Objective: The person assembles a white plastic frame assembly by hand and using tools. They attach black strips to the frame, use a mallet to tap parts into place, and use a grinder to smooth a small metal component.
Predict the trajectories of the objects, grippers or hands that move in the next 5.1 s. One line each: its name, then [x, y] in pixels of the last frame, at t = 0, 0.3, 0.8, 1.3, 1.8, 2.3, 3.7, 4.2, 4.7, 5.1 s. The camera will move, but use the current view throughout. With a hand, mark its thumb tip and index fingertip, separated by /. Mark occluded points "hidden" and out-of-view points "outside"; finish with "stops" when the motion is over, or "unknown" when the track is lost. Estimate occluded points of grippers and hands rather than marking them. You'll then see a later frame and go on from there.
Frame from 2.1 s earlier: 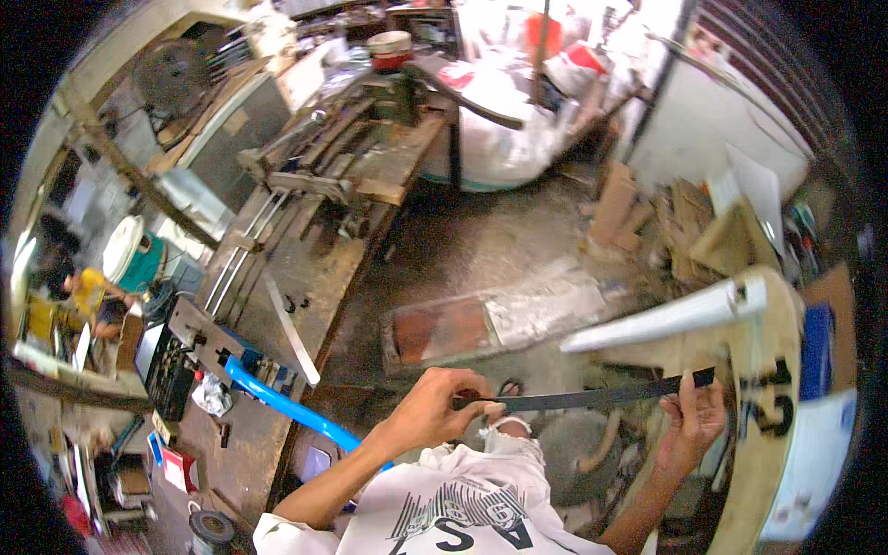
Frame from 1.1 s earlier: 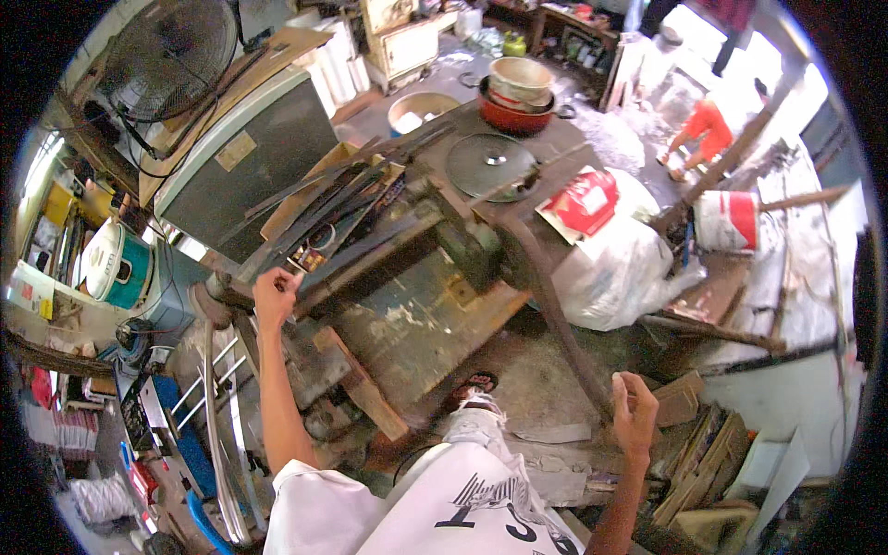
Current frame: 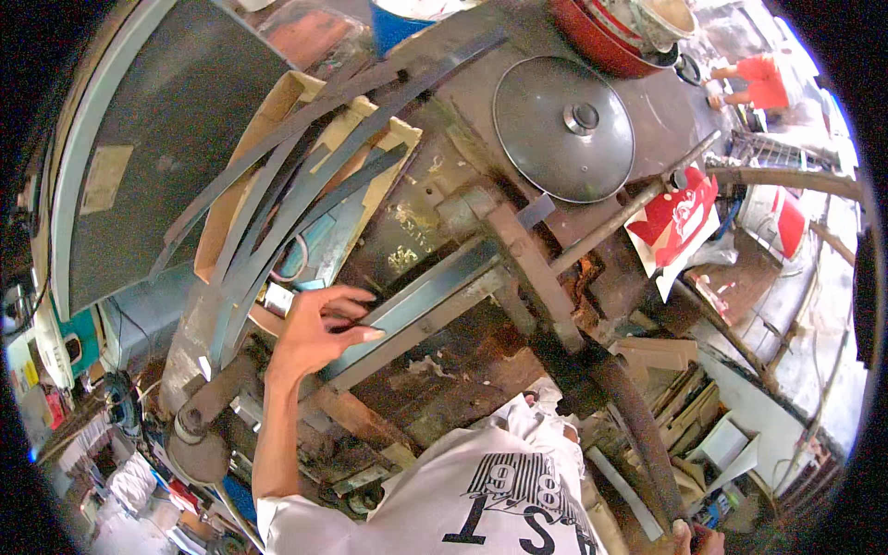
dark steel strip: [433, 287] [481, 261] [485, 261] [487, 258] [486, 257] [424, 247] outside outside outside outside
rusty curved shear lever: [631, 409] [627, 408] [621, 404] [624, 409] [622, 414] [570, 382] hidden hidden hidden hidden
left hand: [378, 336]/[370, 301] [421, 304]/[410, 286] [451, 283]/[439, 277] [451, 279]/[440, 280] [449, 284]/[435, 281] [395, 254]/[381, 250] outside [248, 546]/[241, 532] [254, 543]/[250, 531] [280, 552]/[282, 545]
right hand: [682, 524]/[687, 532] [687, 526]/[689, 537] [679, 524]/[683, 539] [681, 524]/[684, 536] [673, 525]/[691, 516] [593, 428]/[598, 425] outside outside outside outside

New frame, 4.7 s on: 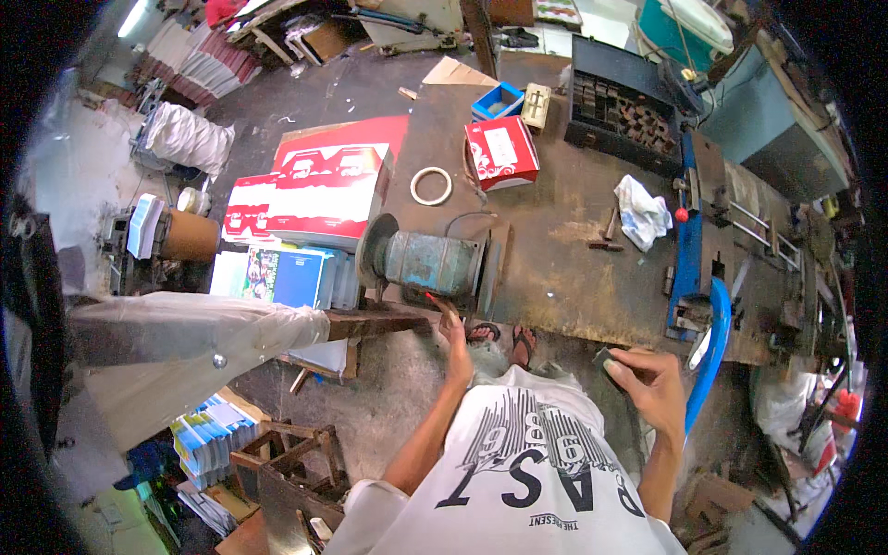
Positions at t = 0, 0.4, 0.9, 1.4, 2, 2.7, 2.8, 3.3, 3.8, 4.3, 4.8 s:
dark steel strip: [606, 357] [562, 365] [519, 343] [505, 318] [494, 317] [487, 319] [480, 317] [491, 309] [497, 331] [501, 310] [496, 317]
left hand: [429, 323]/[430, 304] [483, 379]/[486, 373] [464, 383]/[474, 366] [403, 267]/[431, 301] [406, 269]/[428, 297] [421, 309]/[439, 322] [427, 332]/[440, 335] [460, 404]/[474, 391] [443, 346]/[447, 344] [406, 276]/[434, 308] [406, 271]/[427, 293]
right hand: [605, 372]/[606, 358] [543, 355]/[543, 341] [524, 350]/[523, 333] [509, 323]/[506, 314] [500, 329]/[496, 315] [492, 336]/[497, 322] [480, 339]/[489, 328] [493, 322]/[507, 304] [561, 326]/[571, 315] [505, 341]/[507, 323] [502, 342]/[506, 318]

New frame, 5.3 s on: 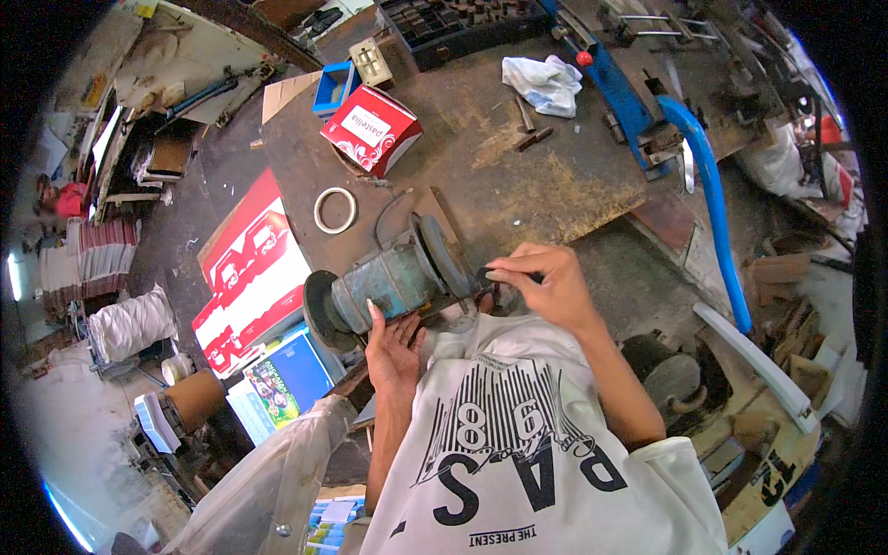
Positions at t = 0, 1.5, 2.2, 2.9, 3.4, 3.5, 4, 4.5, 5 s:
dark steel strip: [519, 275] [637, 491] [610, 500] [609, 495] [616, 492] [613, 495] stops
small pointed metal plate with hole: hidden hidden hidden hidden [560, 550] [547, 544] [560, 520] [558, 520] [564, 527]
left hand: [369, 310]/[403, 306] [640, 485]/[632, 484] [598, 495]/[621, 492] [598, 479]/[621, 479] [633, 485]/[639, 490] [631, 489]/[635, 495] [633, 490]/[631, 497] stops
right hand: [500, 281]/[490, 271] [610, 521]/[608, 506] [590, 518]/[587, 515] [593, 518]/[583, 519] [559, 549]/[557, 552] [547, 541]/[549, 545] [553, 524]/[556, 528] [549, 524]/[556, 527] [558, 529]/[563, 532]

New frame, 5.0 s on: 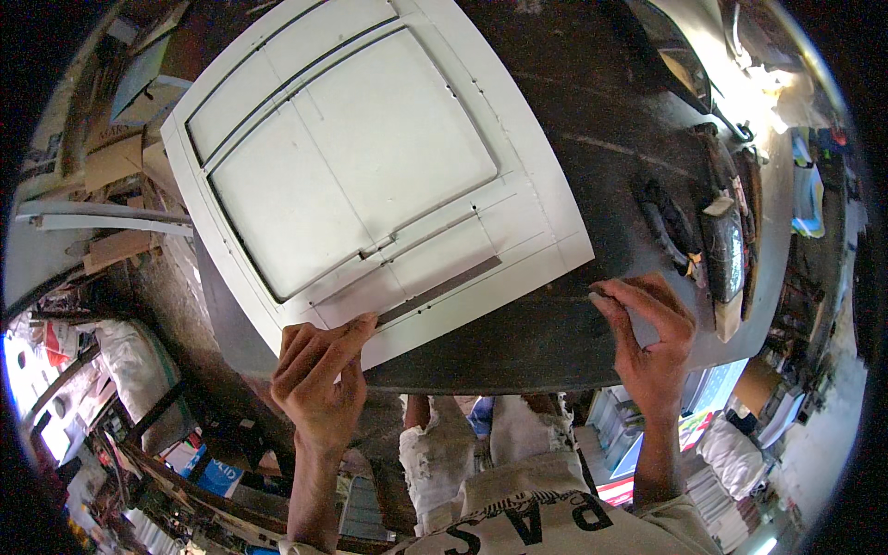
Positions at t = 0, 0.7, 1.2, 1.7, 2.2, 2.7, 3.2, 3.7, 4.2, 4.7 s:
dark steel strip: [427, 294] [434, 291] [366, 326] [120, 518] [125, 511] [243, 552] [227, 532] [216, 519] [214, 521] [216, 528]
small pointed metal plate with hole: [594, 289] [455, 317] [569, 190] hidden hidden hidden hidden hidden hidden hidden
shiny steel cutter lever: hidden hidden hidden hidden outside outside outside outside [214, 546] outside
left hand: [347, 339]/[366, 316] [357, 339]/[371, 310] [338, 394]/[335, 384] [150, 530]/[162, 539] [145, 519]/[146, 515] outside/[251, 553] [228, 534]/[235, 536] [226, 528]/[235, 533] [224, 529]/[231, 532] [233, 541]/[242, 546]
right hand: [608, 302]/[607, 284] [448, 325]/[448, 310] [548, 197]/[561, 169] [108, 521]/[90, 506] [103, 501]/[102, 500] [155, 539]/[155, 538] outside outside [185, 554]/[176, 542] [183, 552]/[182, 545]

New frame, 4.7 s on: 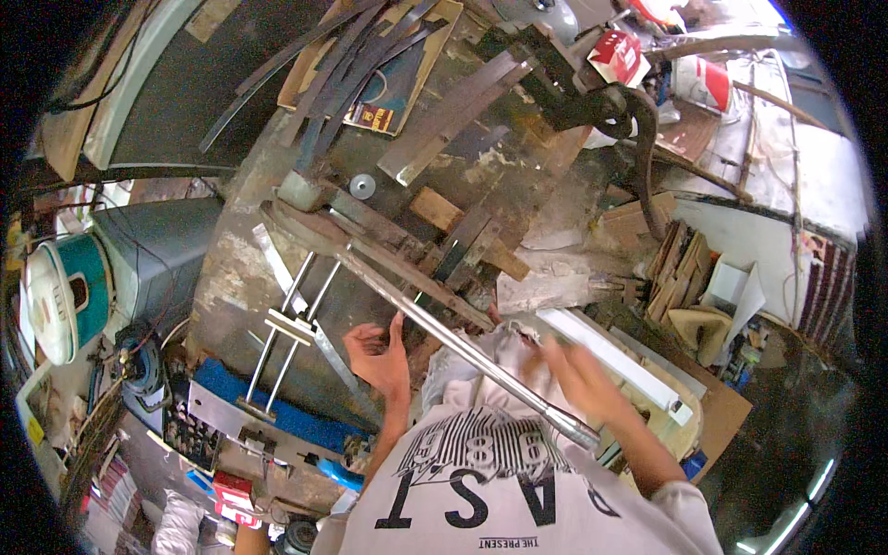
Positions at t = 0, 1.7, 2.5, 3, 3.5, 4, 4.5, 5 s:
dark steel strip: [433, 283] [490, 387] [542, 471] [496, 499] [492, 506] stops
block mallet with black-wrapped grip: outside outside outside outside [463, 554] [463, 549] [473, 546] [493, 532]
left hand: [400, 317]/[380, 323] [479, 440]/[473, 436] [534, 496]/[534, 495] [503, 509]/[506, 510] [503, 513]/[504, 517] stops
right hand: [523, 341]/[522, 342] [524, 402]/[515, 407] [550, 500]/[553, 493] [454, 544]/[458, 550] [455, 553]/[467, 554] [460, 545]/[458, 554] [467, 541]/[467, 546] [481, 530]/[490, 534]

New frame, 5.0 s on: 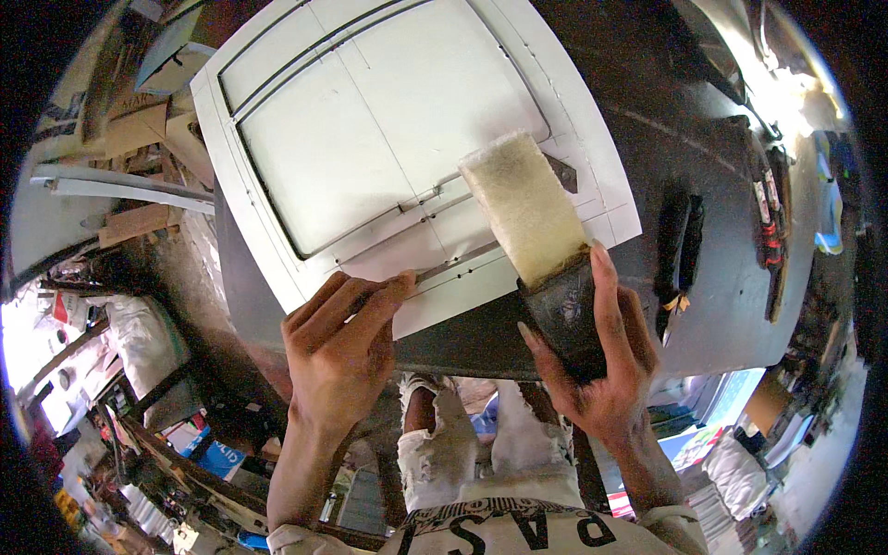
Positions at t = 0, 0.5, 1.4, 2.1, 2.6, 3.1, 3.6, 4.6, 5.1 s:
dark steel strip: [461, 259] [467, 257] [476, 246] stops
white frame board with inset rules: [402, 139] [402, 139] [400, 153] [405, 154] [432, 125] [373, 212] [422, 247] [432, 231] [434, 233]
block mallet with black-wrapped grip: [552, 264] [545, 269] [443, 324] [614, 375] [458, 334] [708, 342] [763, 180] hidden hidden
left hand: [380, 310]/[404, 273] [385, 314]/[407, 277] [369, 324]/[304, 319] [263, 287]/[214, 266] [206, 77]/[215, 75] [235, 368]/[238, 357] [305, 413]/[325, 395] [345, 400]/[328, 374] [345, 398]/[333, 374]
right hand: [535, 343]/[597, 250] [539, 334]/[600, 248] [506, 356]/[560, 271] [568, 390]/[683, 308] [519, 365]/[570, 268] [711, 405]/[766, 336] [851, 299]/[825, 142] [748, 201]/[704, 65] outside

